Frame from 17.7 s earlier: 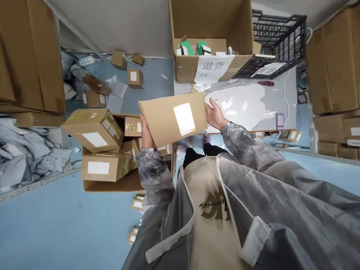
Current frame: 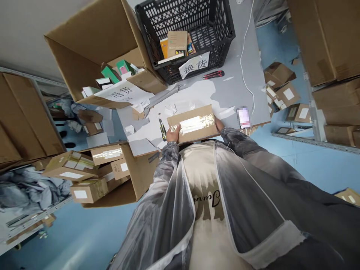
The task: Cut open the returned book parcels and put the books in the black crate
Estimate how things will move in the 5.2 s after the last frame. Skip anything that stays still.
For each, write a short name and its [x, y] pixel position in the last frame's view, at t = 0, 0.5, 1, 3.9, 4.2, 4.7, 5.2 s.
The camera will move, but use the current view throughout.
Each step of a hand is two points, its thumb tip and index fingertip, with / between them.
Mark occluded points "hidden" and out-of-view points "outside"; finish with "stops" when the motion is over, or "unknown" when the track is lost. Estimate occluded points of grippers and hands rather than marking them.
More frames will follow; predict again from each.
taped brown cardboard parcel with white label: [193, 124] [188, 125] [193, 124] [187, 125] [185, 126] stops
left hand: [178, 125]/[176, 128] [166, 125]/[168, 127] unknown

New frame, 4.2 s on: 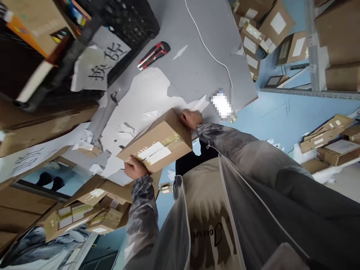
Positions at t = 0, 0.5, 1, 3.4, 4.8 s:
taped brown cardboard parcel with white label: [156, 145] [152, 146] [153, 145] [159, 153] [157, 149]
left hand: [130, 157]/[135, 160] [122, 165]/[124, 167] [123, 162]/[130, 165] [133, 158]/[147, 147] [143, 156]/[145, 154]
right hand: [182, 115]/[184, 117] [178, 119]/[177, 122] [179, 117]/[180, 119] [166, 140]/[171, 139] [171, 140]/[177, 134]

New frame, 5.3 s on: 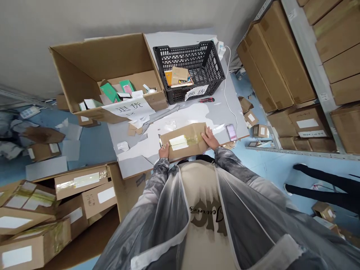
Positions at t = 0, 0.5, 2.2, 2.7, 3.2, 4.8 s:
taped brown cardboard parcel with white label: [184, 141] [189, 142] [197, 135] stops
black and yellow utility knife: [161, 143] [161, 143] [161, 143] [162, 143] [160, 142] [170, 146]
right hand: [201, 132]/[202, 127] [205, 129]/[201, 137] [210, 132]/[210, 128] [211, 131]/[211, 127] [209, 132]/[208, 129] [212, 136]/[210, 136]

